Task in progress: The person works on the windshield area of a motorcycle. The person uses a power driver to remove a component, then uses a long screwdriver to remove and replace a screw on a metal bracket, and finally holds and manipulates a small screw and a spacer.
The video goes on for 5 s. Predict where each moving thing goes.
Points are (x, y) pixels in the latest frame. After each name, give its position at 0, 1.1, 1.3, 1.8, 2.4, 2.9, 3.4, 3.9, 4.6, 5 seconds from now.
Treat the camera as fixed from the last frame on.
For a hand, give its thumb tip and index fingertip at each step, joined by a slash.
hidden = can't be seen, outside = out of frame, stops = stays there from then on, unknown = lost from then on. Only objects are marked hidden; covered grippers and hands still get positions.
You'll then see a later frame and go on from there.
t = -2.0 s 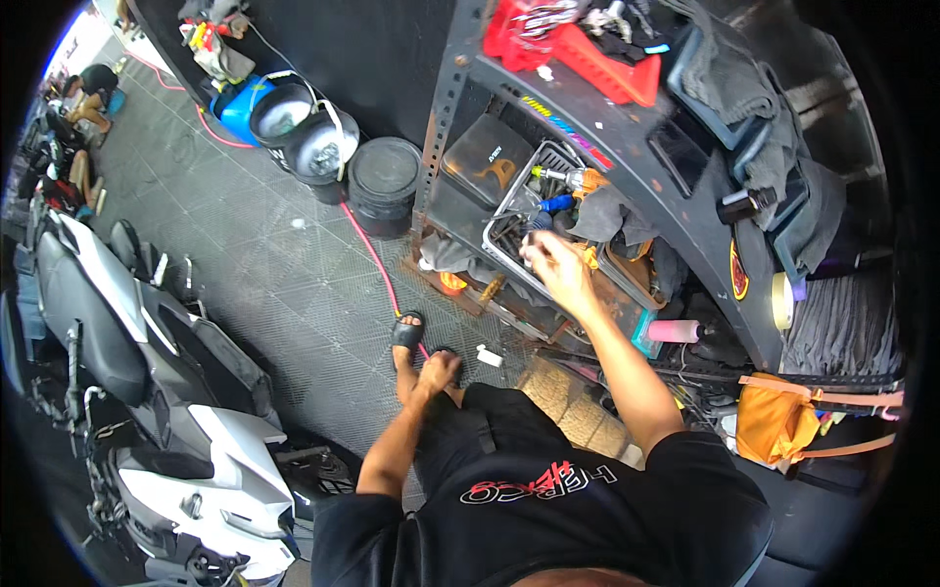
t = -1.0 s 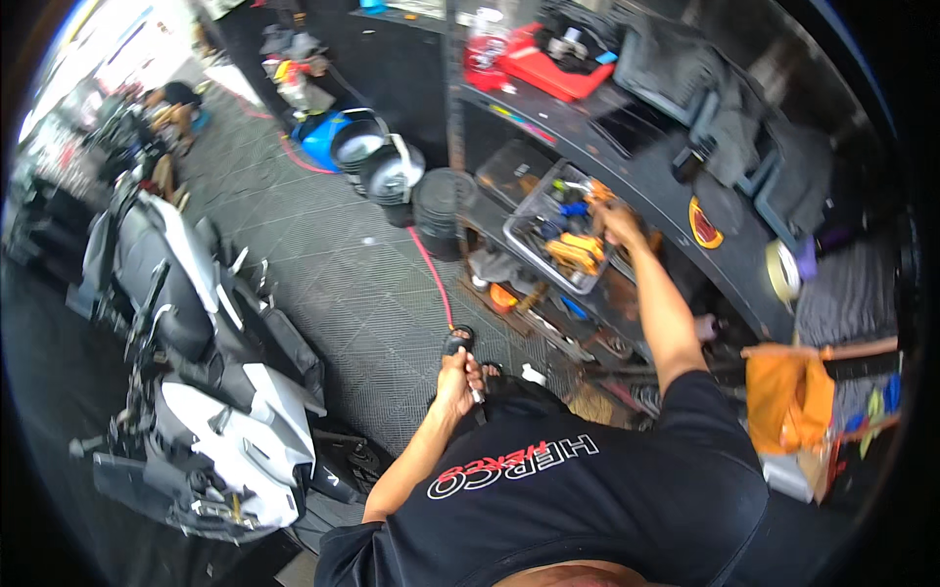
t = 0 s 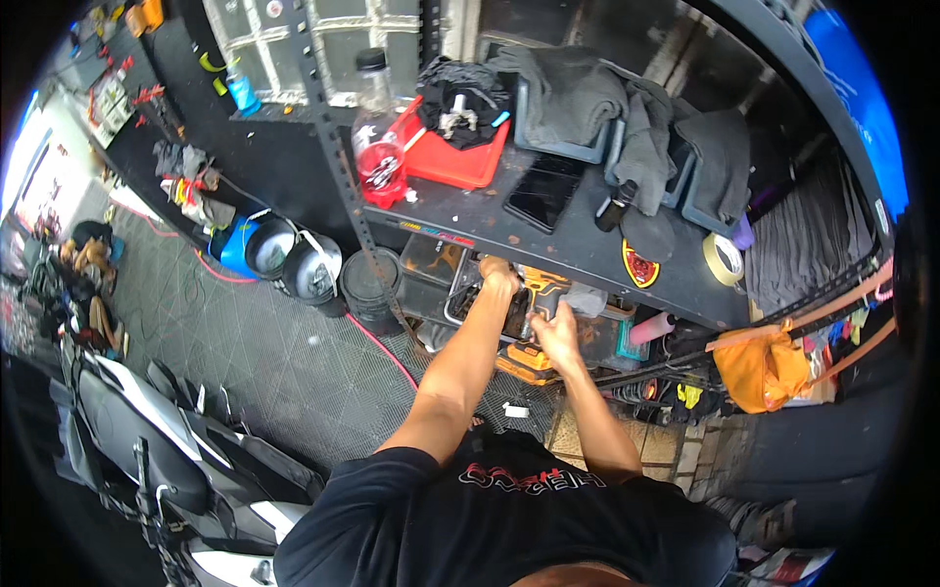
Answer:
orange cordless impact driver: (540, 305) (561, 315) (561, 311) (576, 334) (534, 348) (539, 404) (428, 511) outside outside outside
gray rag: (586, 301) (586, 301) (586, 301) (586, 301) (567, 281) (508, 256) stops
gray plastic tool basket: (477, 293) (477, 293) (477, 293) (505, 303) (501, 302) stops
left hand: (498, 236)/(500, 237) (502, 235)/(506, 238) (502, 232)/(517, 234) (504, 226)/(500, 235) (556, 262)/(559, 262) (423, 397)/(440, 416) (398, 524)/(418, 528) outside outside outside
right hand: (527, 315)/(541, 308) (540, 317)/(550, 318) (540, 318)/(549, 320) (563, 333)/(570, 325) (563, 372)/(550, 326) (538, 402)/(529, 381) (448, 496)/(424, 481) outside/(392, 586) outside outside

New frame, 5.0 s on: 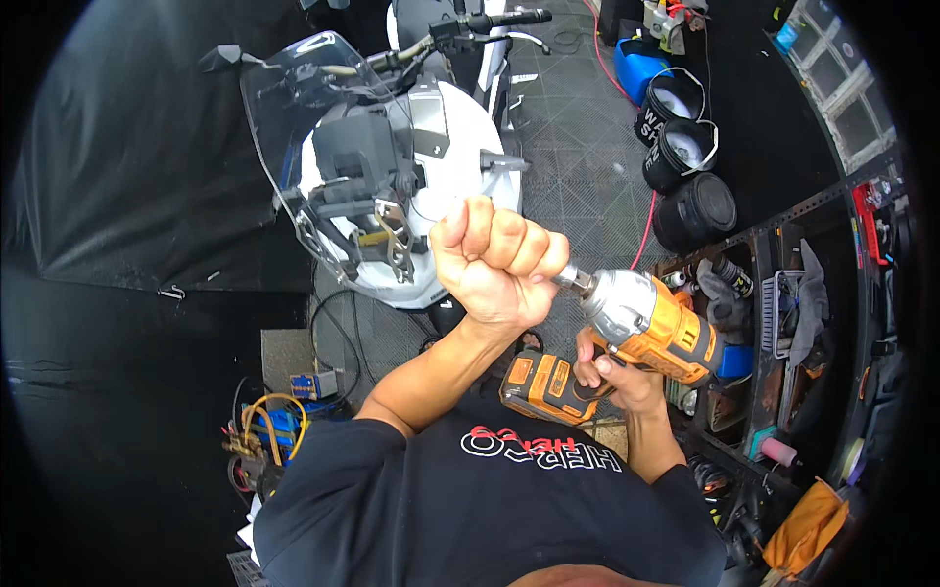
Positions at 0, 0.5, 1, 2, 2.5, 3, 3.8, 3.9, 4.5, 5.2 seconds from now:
orange cordless impact driver: (634, 338) (448, 372) (400, 406) (438, 395) (439, 398) (430, 397) (440, 404) (441, 404) (441, 400) (448, 399)
long hex bit socket: (564, 274) (366, 262) (310, 278) (422, 315) stops
left hand: (449, 190)/(471, 253) (335, 161)/(321, 210) (299, 174)/(288, 217) (416, 291)/(435, 285) stops
right hand: (590, 367)/(583, 352) (453, 347)/(450, 308) (372, 369)/(375, 349) (420, 400)/(428, 383) (421, 403)/(437, 376) (414, 404)/(425, 378) (422, 411)/(444, 383) (424, 410)/(445, 382) (433, 406)/(447, 374) (436, 406)/(455, 374)

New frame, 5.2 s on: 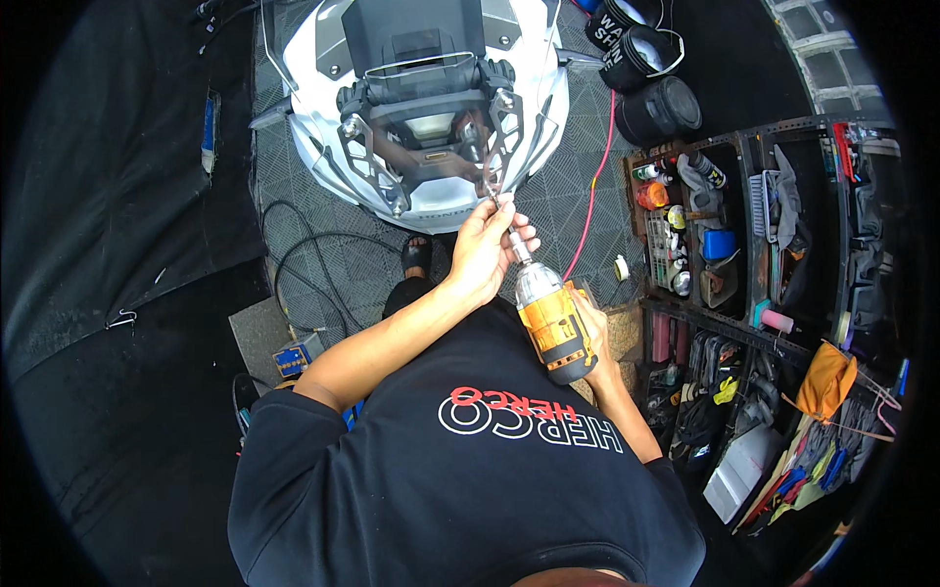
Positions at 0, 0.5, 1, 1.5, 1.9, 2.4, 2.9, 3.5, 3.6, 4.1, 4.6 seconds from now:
orange cordless impact driver: (555, 323) (552, 325) (553, 323) (558, 321) (559, 323) (570, 330) (631, 326) (696, 275) (705, 276) (714, 260) (741, 270)
long hex bit socket: (511, 233) (509, 233) (512, 234) (513, 233) (513, 236) (521, 244) (617, 260) (669, 240) (681, 239) (660, 231) hidden
left hand: (506, 204)/(512, 201) (502, 202)/(513, 201) (502, 202)/(514, 200) (503, 201)/(513, 200) (505, 201)/(514, 202) (513, 208)/(521, 213) (618, 224)/(621, 238) (662, 223)/(667, 227) (672, 218)/(678, 226) (658, 209)/(662, 219) (650, 200)/(646, 206)
right hand: (543, 334)/(553, 293) (540, 337)/(551, 290) (542, 328)/(548, 301) (540, 329)/(549, 301) (548, 326)/(555, 295) (550, 329)/(551, 307) (600, 337)/(631, 306) (672, 298)/(685, 281) (679, 292)/(690, 281) (691, 270)/(691, 276) (727, 276)/(735, 274)

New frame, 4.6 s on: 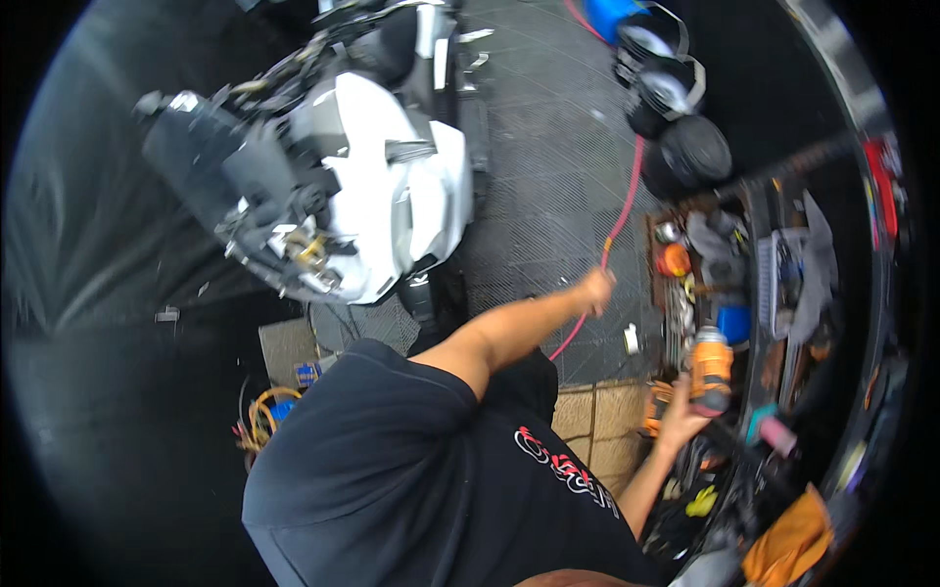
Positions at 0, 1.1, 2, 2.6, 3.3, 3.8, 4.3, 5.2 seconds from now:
orange cordless impact driver: (702, 379) (802, 249) (785, 264) stops
long hex bit socket: hidden hidden hidden hidden hidden (315, 351) (355, 317) (357, 324)
left hand: (611, 276)/(607, 283) (432, 336)/(439, 345) (385, 335)/(393, 348) (319, 308)/(323, 317) (323, 322)/(331, 330) (326, 327)/(336, 334) (348, 302)/(367, 298) (351, 300)/(369, 299)
right hand: (689, 381)/(703, 379) (797, 244)/(811, 239) (512, 283)/(511, 274) (443, 186)/(420, 204) (436, 211)/(439, 228) (400, 312)/(404, 315) (349, 336)/(358, 324) (362, 321)/(348, 331)

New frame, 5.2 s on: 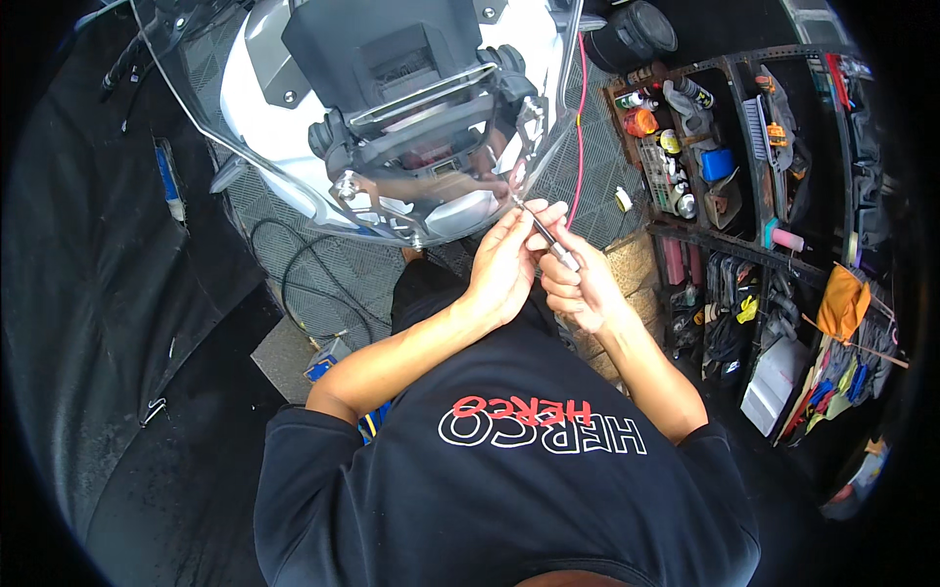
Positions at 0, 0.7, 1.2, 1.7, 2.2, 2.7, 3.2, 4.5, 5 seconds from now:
long hex bit socket: (549, 238) (558, 240) (550, 244) (522, 246) (519, 234) (520, 239) (512, 236) stops
left hand: (523, 212)/(543, 203) (539, 211)/(563, 208) (530, 216)/(559, 225) (540, 273)/(498, 281) (537, 246)/(519, 252) (531, 243)/(524, 252) (511, 248)/(526, 254) (521, 239)/(518, 247) (508, 244)/(526, 242)
right hand: (559, 230)/(544, 251) (560, 229)/(549, 252) (553, 232)/(540, 252) (517, 235)/(517, 256) (568, 123)/(550, 128) (494, 147)/(477, 179) (497, 152)/(486, 180) (496, 161)/(503, 176) (503, 156)/(510, 172)

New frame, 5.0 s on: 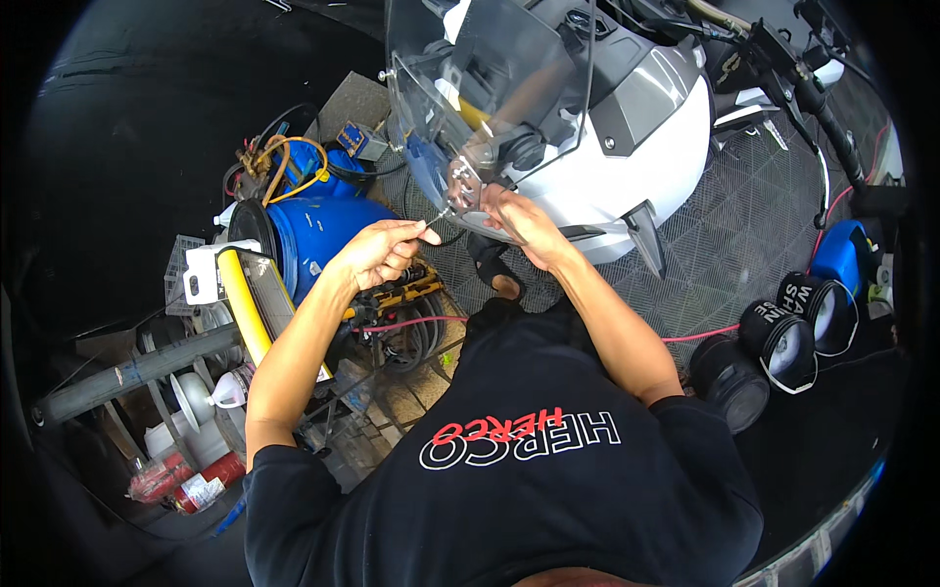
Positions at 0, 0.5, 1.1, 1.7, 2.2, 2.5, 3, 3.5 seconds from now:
long hex bit socket: (430, 223) (429, 222) (429, 224) (430, 225) (430, 223) (409, 237) (415, 234) (430, 223)
left hand: (423, 222)/(431, 240) (422, 226)/(418, 229) (425, 228)/(423, 236) (426, 229)/(428, 234) (426, 235)/(423, 222) (411, 226)/(427, 230) (415, 219)/(424, 230) (429, 230)/(419, 230)
right hand: (493, 201)/(488, 215) (493, 207)/(474, 203) (489, 206)/(469, 201) (489, 209)/(468, 202) (486, 206)/(471, 205) stops

